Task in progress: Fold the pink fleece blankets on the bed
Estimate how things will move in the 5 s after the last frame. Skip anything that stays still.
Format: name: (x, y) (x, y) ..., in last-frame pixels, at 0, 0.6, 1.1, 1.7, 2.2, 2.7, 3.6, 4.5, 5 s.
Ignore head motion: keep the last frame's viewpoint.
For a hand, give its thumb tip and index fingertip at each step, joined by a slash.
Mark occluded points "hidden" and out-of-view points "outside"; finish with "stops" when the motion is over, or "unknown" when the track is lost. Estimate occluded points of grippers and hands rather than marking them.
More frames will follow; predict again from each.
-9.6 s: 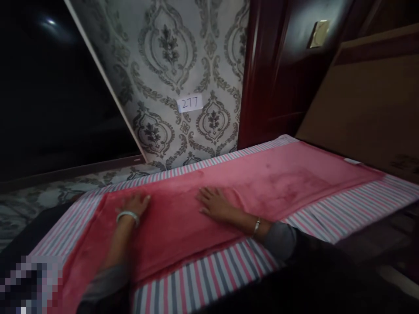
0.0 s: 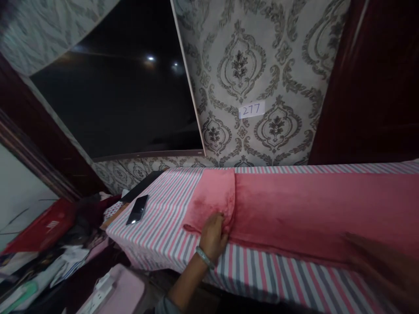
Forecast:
pink fleece blanket: (291, 212) (292, 213) (297, 210) (312, 208) (317, 211) (312, 211) (308, 212) (307, 207) (305, 210)
left hand: (223, 229)/(228, 218) (222, 226)/(225, 216) (233, 227)/(239, 215) (251, 233)/(258, 225) (258, 238)/(264, 229) (253, 228)/(253, 217) (222, 222)/(222, 208) (231, 180)/(229, 173) (232, 181)/(230, 174)
right hand: (353, 257)/(341, 239) (236, 188)/(237, 181) (238, 182)/(233, 172) (251, 185)/(249, 174) (254, 195)/(255, 182) (259, 213)/(256, 195) (237, 220)/(239, 203) (257, 178)/(254, 173) (236, 181)/(243, 173)

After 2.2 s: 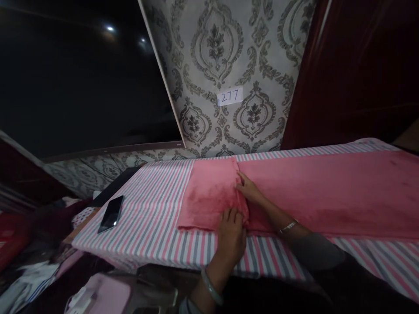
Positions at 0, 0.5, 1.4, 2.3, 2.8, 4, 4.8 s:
pink fleece blanket: (288, 194) (284, 195) (281, 196) (279, 191) (278, 193) (275, 190) (284, 192)
left hand: (239, 226)/(244, 217) (235, 218)/(234, 207) (205, 215)/(204, 201) (212, 172)/(210, 165) (213, 172)/(211, 165) (221, 175)/(219, 167) (211, 188)/(210, 179)
right hand: (234, 185)/(235, 171) (240, 202)/(236, 184) (220, 211)/(220, 194) (237, 168)/(234, 163) (217, 172)/(223, 163) (223, 168)/(226, 164) (221, 181)/(221, 172)

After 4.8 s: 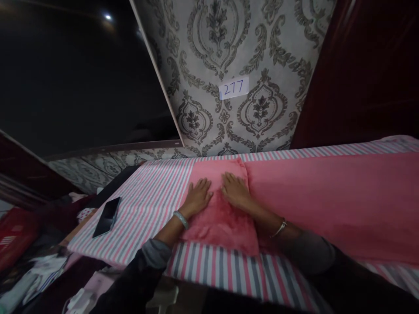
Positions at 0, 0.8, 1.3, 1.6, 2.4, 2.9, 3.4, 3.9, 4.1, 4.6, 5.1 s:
pink fleece blanket: (295, 201) (300, 204) (304, 203) (300, 202) (287, 193) (287, 196) (287, 198) (292, 197) (298, 200) (305, 202) (305, 203)
left hand: (211, 193)/(210, 182) (200, 203)/(196, 188) (205, 218)/(203, 200) (188, 210)/(186, 196) (218, 173)/(217, 165) (209, 169)/(205, 162) (217, 180)/(215, 170) (204, 195)/(202, 184) (219, 206)/(216, 190) (199, 217)/(195, 201) (185, 211)/(179, 203)
right hand: (222, 185)/(222, 175) (223, 199)/(225, 184) (225, 217)/(226, 197) (225, 218)/(225, 198) (228, 173)/(230, 164) (229, 172)/(230, 164) (228, 172)/(230, 164) (228, 174)/(229, 166) (228, 194)/(229, 182) (237, 201)/(238, 186) (247, 205)/(241, 194)

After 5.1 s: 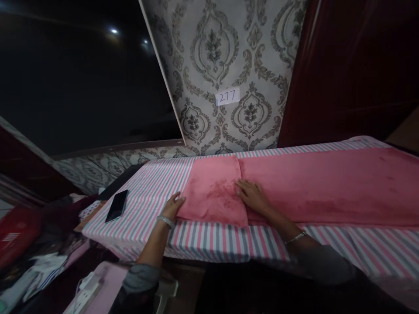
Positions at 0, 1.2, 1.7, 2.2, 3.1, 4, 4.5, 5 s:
pink fleece blanket: (283, 186) (286, 180) (277, 152) (249, 194) (246, 195) (259, 195) (259, 197) (263, 192)
left hand: (187, 196)/(181, 192) (202, 150)/(201, 148) unknown
right hand: (238, 191)/(234, 183) (216, 184)/(210, 173) (200, 147)/(197, 124) (175, 216)/(171, 207) (181, 218)/(175, 213) unknown

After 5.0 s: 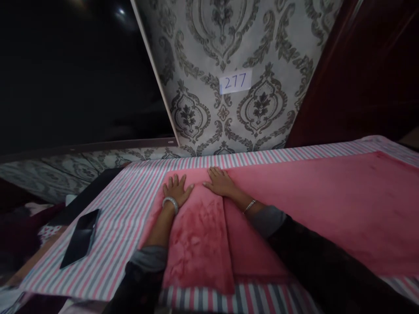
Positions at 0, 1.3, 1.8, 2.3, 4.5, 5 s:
pink fleece blanket: (282, 208) (249, 204) (258, 205) (262, 200) (246, 212) (247, 218)
right hand: (203, 181)/(208, 170) outside outside outside (290, 251)/(269, 231) (318, 227)/(309, 201)

